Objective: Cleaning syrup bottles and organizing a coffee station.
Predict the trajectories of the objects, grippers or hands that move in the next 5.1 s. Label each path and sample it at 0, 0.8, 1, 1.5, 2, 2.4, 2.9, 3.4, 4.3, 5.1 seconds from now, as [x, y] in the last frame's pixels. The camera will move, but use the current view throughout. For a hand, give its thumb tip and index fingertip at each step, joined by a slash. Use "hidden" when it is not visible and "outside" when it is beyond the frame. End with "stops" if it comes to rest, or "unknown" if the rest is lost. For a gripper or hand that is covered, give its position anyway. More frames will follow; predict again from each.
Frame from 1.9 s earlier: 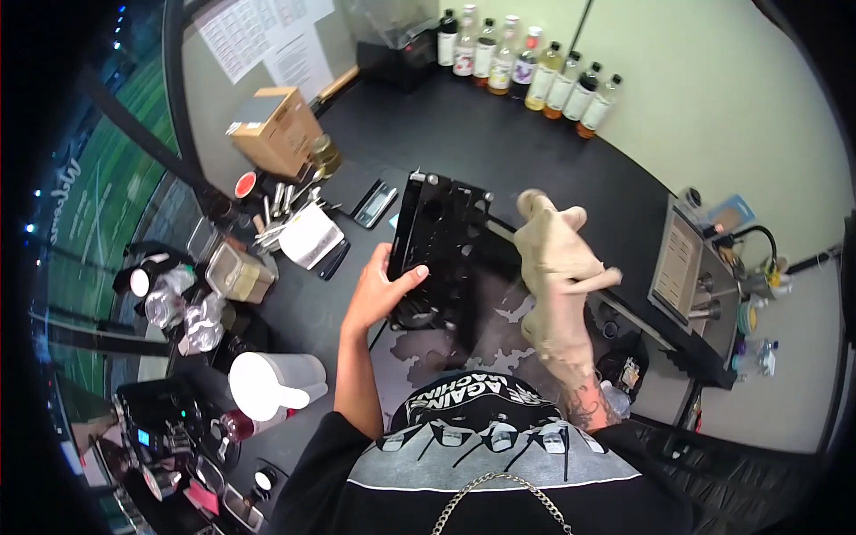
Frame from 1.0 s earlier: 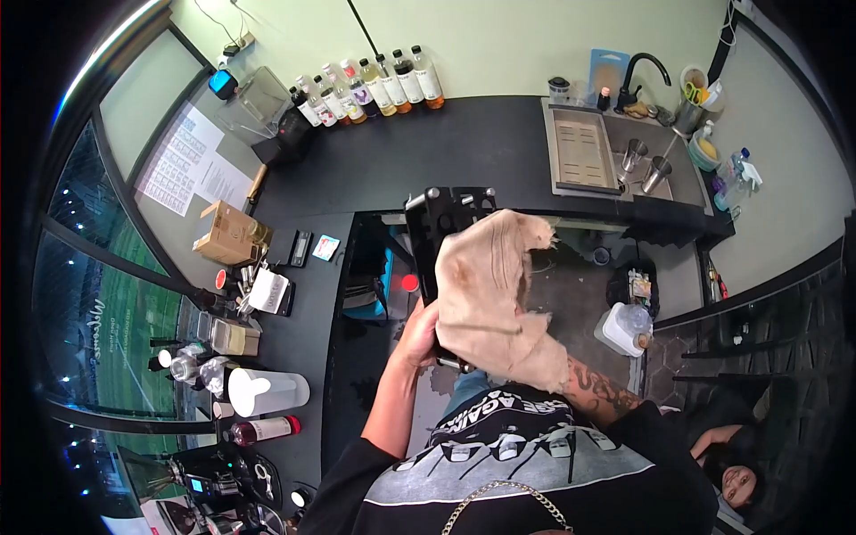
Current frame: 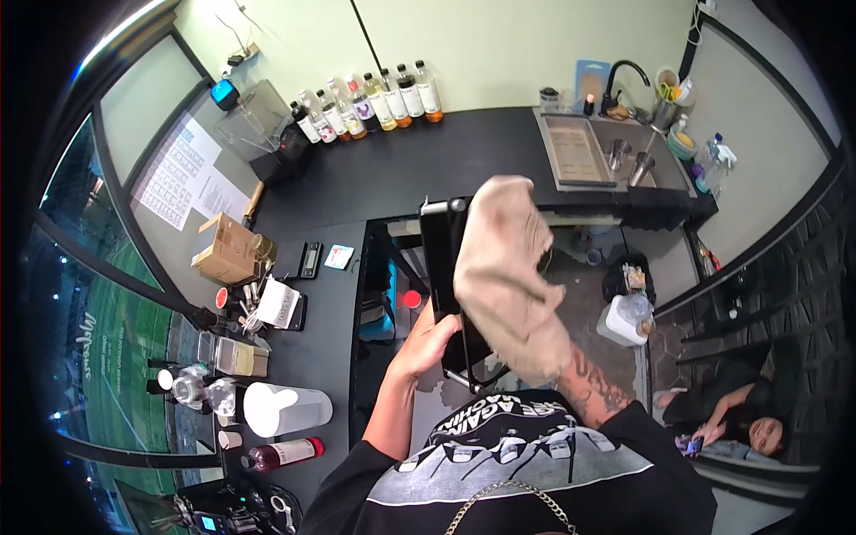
black tool rack with holes: [449, 284] [395, 234] [395, 258] [478, 307] [470, 317] [476, 322] [452, 304] [433, 295] [424, 316] [447, 319]
beige cleaning cloth: [508, 274] [456, 284] [491, 309] [534, 345] [545, 326] [543, 316] [528, 360] [527, 347] [505, 326] [510, 320]
left hand: [458, 317]/[460, 281] [355, 269]/[413, 252] [350, 272]/[395, 246] [439, 307]/[450, 281] [451, 344]/[430, 268] [456, 331]/[460, 303] [407, 304]/[423, 292] [401, 300]/[411, 285] [408, 317]/[424, 301] [425, 320]/[435, 306]
right hand: [492, 327]/[487, 295] [470, 297]/[457, 273] [463, 302]/[450, 279] [468, 288]/[458, 269] [492, 313]/[481, 293] [464, 312]/[458, 293] [484, 368]/[475, 348] [473, 331]/[466, 318] [510, 310]/[480, 305] [480, 284]/[478, 286]

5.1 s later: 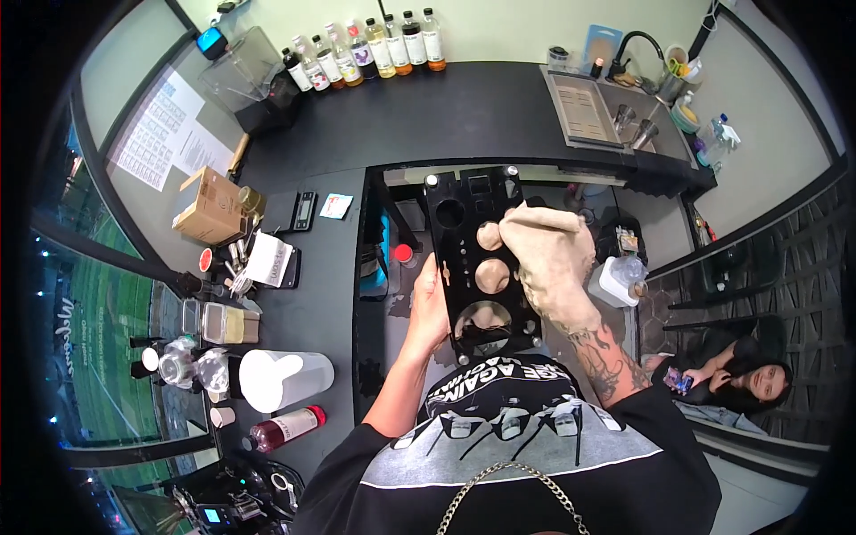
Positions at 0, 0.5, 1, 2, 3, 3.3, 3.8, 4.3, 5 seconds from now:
black tool rack with holes: [481, 262] [484, 258] [456, 239] [498, 255] [445, 246] [471, 260] [387, 189] [405, 191] [503, 194]
beige cleaning cloth: [551, 265] [559, 262] [609, 243] [520, 284] [533, 267] [559, 222] [521, 304] [525, 261] [610, 202]
left hand: [455, 263]/[464, 248] [446, 256]/[463, 239] [414, 251]/[444, 235] [414, 234]/[469, 225] [410, 239]/[433, 229] [422, 244]/[439, 230] [349, 216]/[373, 190] [358, 229]/[391, 190] [332, 224]/[424, 172]
right hand: [520, 225]/[518, 227] [519, 217]/[517, 222] [563, 246]/[556, 226] [506, 274]/[495, 247] [502, 310]/[495, 264] [528, 258]/[518, 230] [464, 286]/[455, 232] [474, 280]/[492, 207] [597, 182]/[619, 158]

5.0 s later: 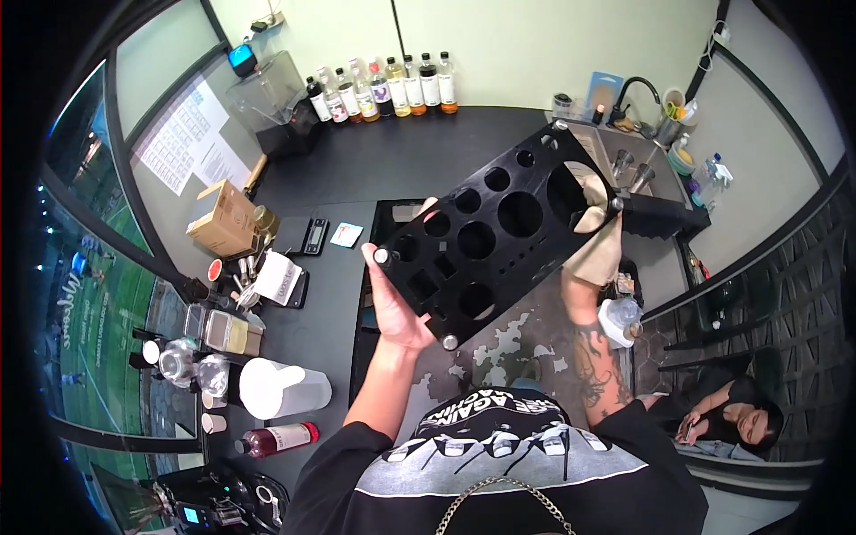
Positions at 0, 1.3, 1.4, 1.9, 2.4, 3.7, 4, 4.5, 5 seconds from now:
black tool rack with holes: [498, 230] [513, 210] [506, 212] [485, 237] [451, 265] [477, 189] [525, 156] [504, 122] [513, 114]
beige cleaning cloth: [595, 238] [578, 240] [566, 259] [540, 278] [503, 262] [536, 310] [613, 263] [627, 205] [602, 163]
left hand: [348, 246]/[431, 207] [374, 289]/[422, 226] [382, 296]/[423, 236] [506, 307]/[445, 199] [432, 288]/[464, 273] [488, 210]/[431, 162] [521, 183]/[499, 119] [501, 144]/[508, 104] [507, 132]/[517, 103]
right hand: [583, 220]/[604, 198] [499, 270]/[524, 225] [518, 258]/[535, 210] [533, 274]/[540, 236] [469, 303]/[462, 259] [562, 300]/[553, 275] [619, 276]/[604, 257] [618, 197]/[603, 194] [575, 165]/[579, 163]

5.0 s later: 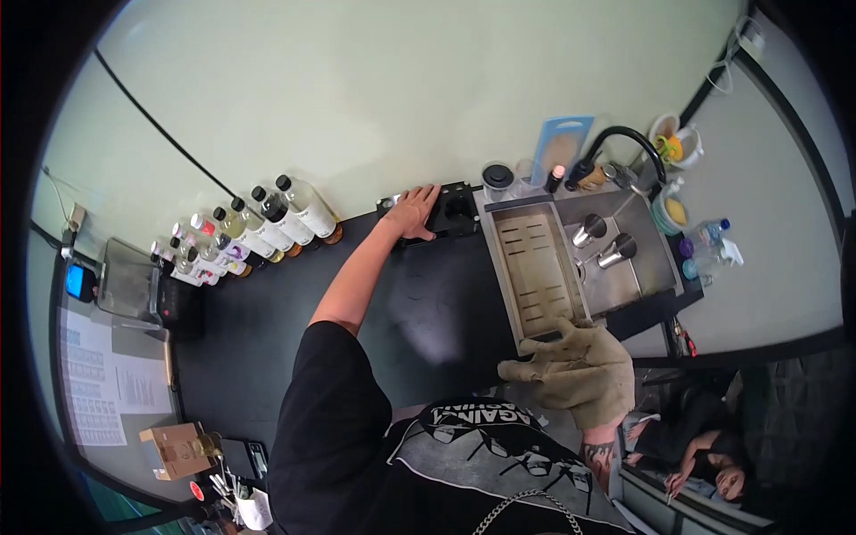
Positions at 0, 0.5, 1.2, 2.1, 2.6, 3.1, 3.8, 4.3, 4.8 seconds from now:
black tool rack with holes: [431, 214] [432, 211] [421, 194] stops
beige cleaning cloth: [578, 372] [527, 344] [480, 455] outside outside outside [505, 527] [513, 393] [501, 300]
red syrup bottle with white label: outside outside outside outside outside outside outside [482, 387] [440, 297]
left hand: [428, 238]/[434, 183] [464, 236]/[439, 190] [436, 484]/[440, 451] outside outside unknown
right hand: [536, 385]/[542, 372] [488, 316]/[483, 310] [427, 456]/[411, 446] outside outside outside outside/[439, 529] [474, 372]/[462, 315] [488, 325]/[478, 301]

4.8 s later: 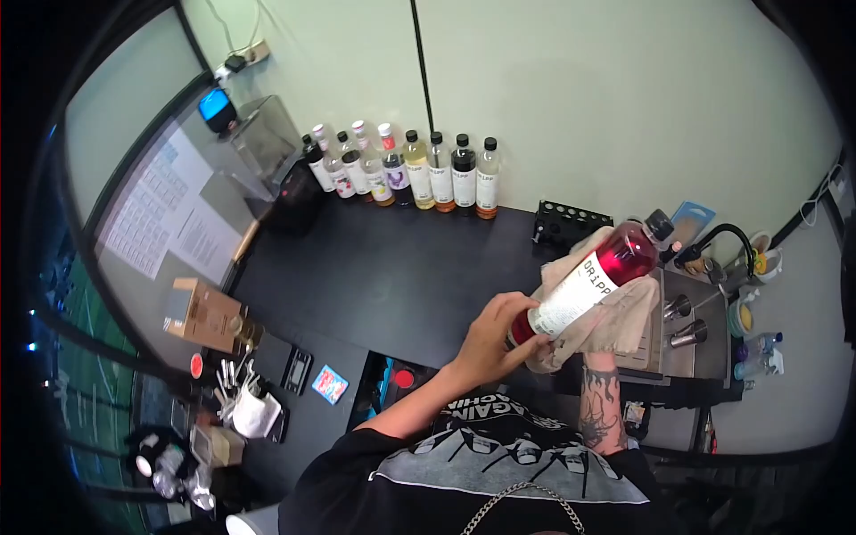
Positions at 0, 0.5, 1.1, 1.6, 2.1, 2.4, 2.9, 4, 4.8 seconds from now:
beige cleaning cloth: [613, 314] [578, 285] [595, 244] [599, 252] [566, 257] [558, 242] [523, 225] [515, 294] [569, 359]
red syrup bottle with white label: [586, 284] [547, 244] [533, 255] [537, 255] [540, 225] [529, 170] [526, 117] [486, 180] [515, 199]
left hand: [538, 335]/[532, 306] [509, 330]/[514, 264] [473, 334]/[491, 259] [487, 339]/[497, 262] [503, 342]/[496, 250] [488, 347]/[479, 226] [494, 311]/[468, 196] [513, 216]/[480, 169] [528, 209]/[518, 182]
right hand: [596, 329]/[593, 310] [559, 248]/[565, 229] [594, 231]/[598, 209] [586, 244]/[609, 217] [533, 268]/[567, 229] [489, 265]/[528, 222] [471, 255]/[487, 206] [494, 263]/[500, 241] [600, 351]/[582, 333]

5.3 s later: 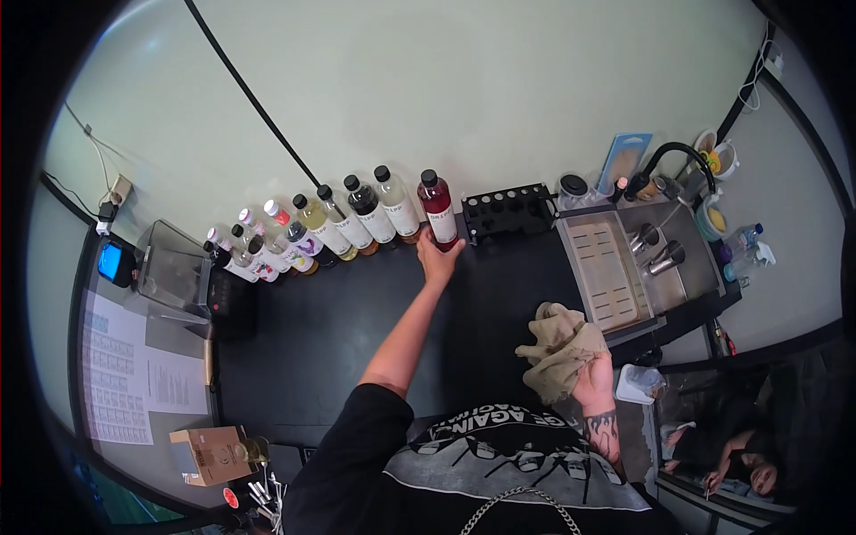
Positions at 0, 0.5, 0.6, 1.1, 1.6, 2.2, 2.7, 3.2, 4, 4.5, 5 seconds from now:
beige cleaning cloth: [559, 350] [558, 348] [560, 348] [570, 346] [574, 345] [581, 359] [592, 383] [665, 414] [647, 377] [622, 391] [647, 393]
red syrup bottle with white label: [439, 211] [431, 203] [429, 201] stops
left hand: [463, 238]/[426, 222] [451, 237]/[427, 237] [450, 235]/[427, 237] [445, 232]/[426, 237] [474, 222]/[464, 232] [465, 223]/[458, 234] [462, 221]/[449, 231] [636, 379]/[646, 381] [629, 377]/[624, 367] [637, 394]/[627, 385] [640, 404]/[631, 394]
right hand: [595, 328]/[565, 317] [601, 335]/[575, 319] [606, 339]/[582, 321] [617, 338]/[594, 317] [617, 336]/[591, 315] [623, 356]/[600, 335] [639, 380]/[619, 358] [701, 418]/[690, 382] [663, 383]/[651, 372] [632, 391]/[606, 379] [649, 397]/[631, 382]

